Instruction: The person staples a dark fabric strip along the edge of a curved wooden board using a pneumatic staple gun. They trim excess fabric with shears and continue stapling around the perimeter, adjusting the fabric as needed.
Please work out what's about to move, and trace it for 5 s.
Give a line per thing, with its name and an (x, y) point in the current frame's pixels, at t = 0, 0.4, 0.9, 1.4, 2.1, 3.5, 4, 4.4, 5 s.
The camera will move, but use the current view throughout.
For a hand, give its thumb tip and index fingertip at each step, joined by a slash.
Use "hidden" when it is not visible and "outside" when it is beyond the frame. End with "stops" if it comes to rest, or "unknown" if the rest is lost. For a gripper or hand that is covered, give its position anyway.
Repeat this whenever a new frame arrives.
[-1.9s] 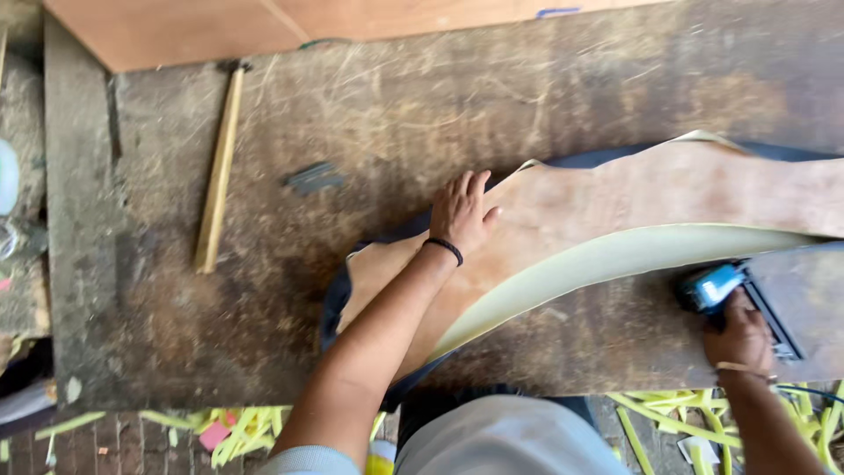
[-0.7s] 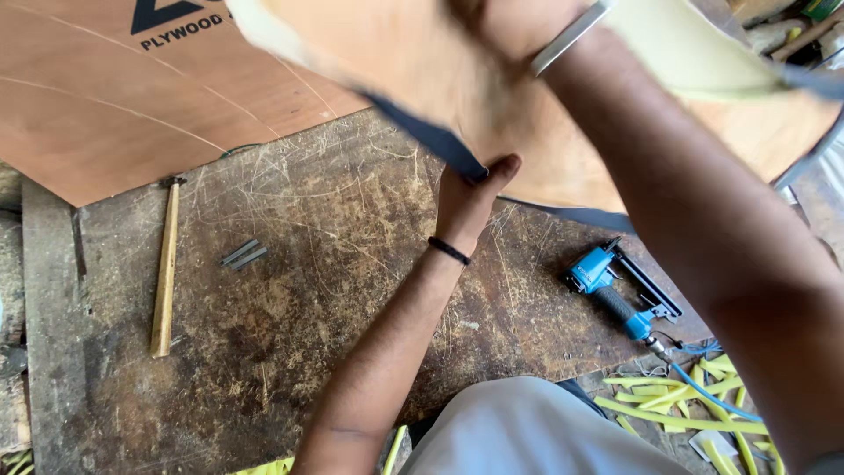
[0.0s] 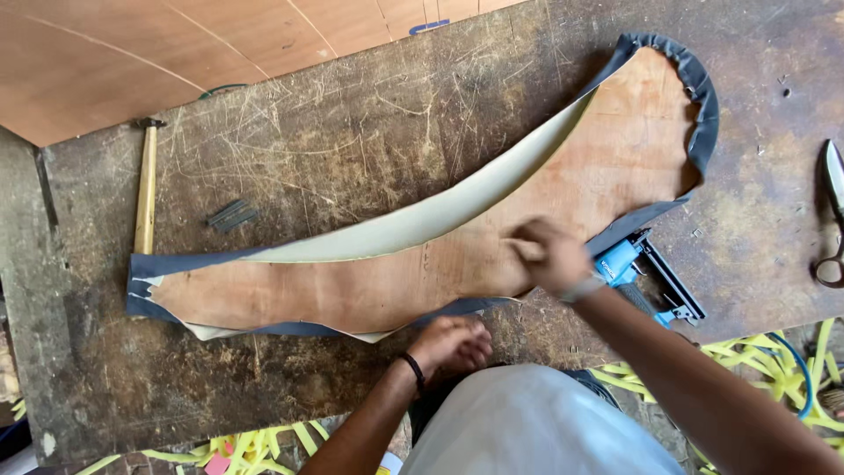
curved wooden board with dark fabric: (462, 257) (484, 255) (477, 245) (465, 260) (470, 276) (424, 279) (409, 277) (382, 280) (370, 281)
large metal shears: (833, 211) (833, 211) outside outside (713, 143) (549, 177) (527, 179) (471, 201) (459, 212)
left hand: (477, 327)/(482, 340) (527, 205)/(512, 197) (495, 187)/(489, 168) (524, 186)/(509, 197) (568, 190)/(563, 195) (488, 227)/(483, 234) (474, 234)/(472, 226) (436, 228)/(434, 235) (434, 241)/(426, 247)
right hand: (513, 250)/(512, 240) (625, 323)/(646, 288) (826, 260)/outside (809, 247)/(843, 259) (747, 179)/(765, 149) (612, 153)/(609, 125) (602, 178)/(595, 130) (539, 190)/(533, 148) (532, 188)/(536, 170)

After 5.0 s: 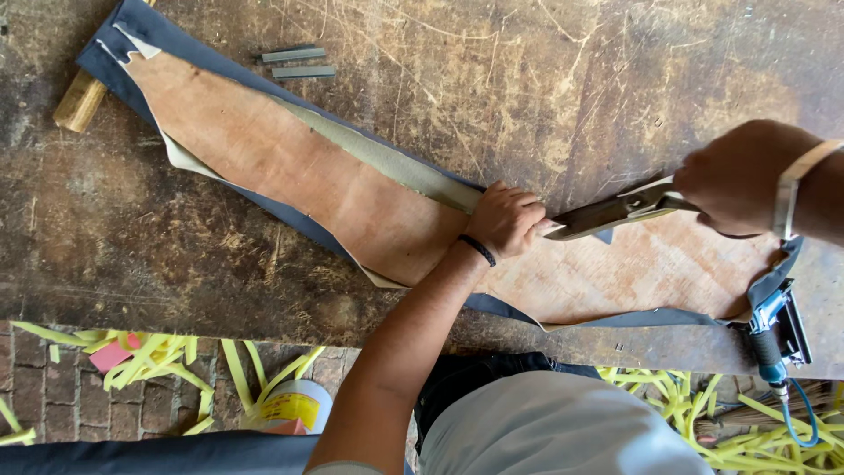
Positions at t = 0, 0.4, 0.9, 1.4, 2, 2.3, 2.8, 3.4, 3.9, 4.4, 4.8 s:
curved wooden board with dark fabric: (442, 237) (464, 251) (541, 283) (532, 272) (501, 274) (497, 277) (491, 277) (469, 285) (480, 272) (513, 266) (558, 269)
large metal shears: (630, 207) (661, 210) (622, 226) (608, 218) (578, 198) (476, 213) (468, 207) (356, 200) (373, 192) (481, 146) (534, 103)
left hand: (547, 221)/(530, 224) (442, 196)/(436, 195) (512, 236)/(514, 230) (490, 230)/(492, 230) (405, 211)/(406, 209) (400, 212)/(400, 209) (364, 209)/(368, 203) (337, 193)/(327, 194) (332, 189)/(325, 194) (338, 184)/(330, 183) (476, 217)/(485, 210)
right hand: (717, 211)/(730, 193) (708, 241)/(714, 209) (569, 188)/(577, 152) (671, 225)/(676, 206) (640, 239)/(628, 185) (541, 242)/(560, 200) (539, 233)/(560, 200) (440, 239)/(475, 201) (451, 228)/(484, 199) (514, 193)/(554, 186) (536, 157)/(549, 134)

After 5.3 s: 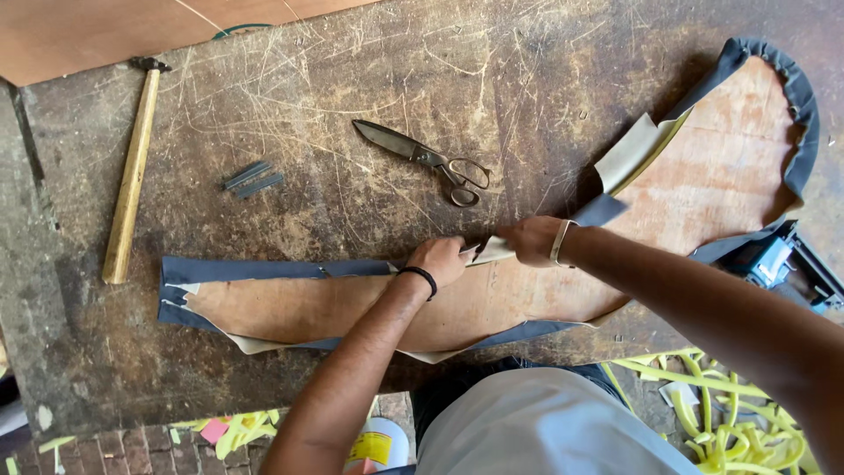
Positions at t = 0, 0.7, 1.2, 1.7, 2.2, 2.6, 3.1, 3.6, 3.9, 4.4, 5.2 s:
curved wooden board with dark fabric: (527, 284) (556, 206) (566, 208) (565, 214) (568, 213) (561, 200) (556, 190) (568, 191) (564, 200) (561, 192) (559, 193)
blue pneumatic staple gun: (785, 268) (785, 268) (785, 268) (785, 268) (785, 268) (785, 268) (785, 268) (779, 261) (739, 242) (618, 234) (595, 275)
left hand: (472, 258)/(465, 252) (534, 244)/(528, 199) (540, 233)/(531, 188) (554, 247)/(542, 187) (543, 226)/(539, 187) (559, 236)/(546, 177) (538, 243)/(534, 182) (545, 243)/(535, 183) (546, 241)/(537, 182) (544, 249)/(533, 188) (541, 262)/(528, 192)
right hand: (507, 252)/(505, 236) (556, 258)/(561, 254) (568, 244)/(574, 242) (593, 210)/(556, 217) (593, 214)/(566, 211) (574, 215)/(552, 224) (562, 211)/(555, 219) (705, 283)/(787, 234) (704, 280)/(740, 228) (610, 257)/(610, 231) (600, 298)/(593, 264)

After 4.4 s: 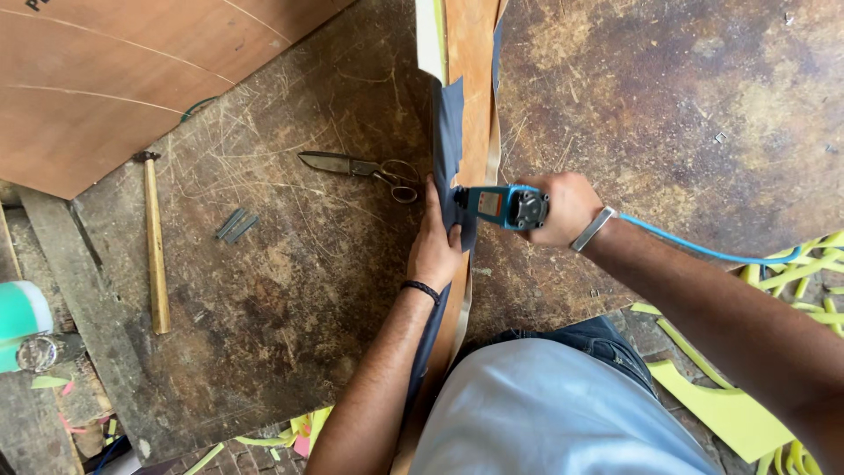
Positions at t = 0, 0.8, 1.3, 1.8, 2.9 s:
curved wooden board with dark fabric: (459, 172) (460, 173) (462, 169) (478, 158) (492, 146)
blue pneumatic staple gun: (505, 206) (502, 250) (639, 173) (631, 182) (631, 182)
left hand: (460, 230)/(425, 177) (461, 243)/(423, 182) (453, 251)/(420, 188) (464, 277)/(435, 209) (482, 118)/(470, 75)
right hand: (520, 226)/(516, 199) (522, 267)/(513, 234) (600, 206)/(629, 157) (501, 134)/(501, 129) (518, 109)/(495, 129)

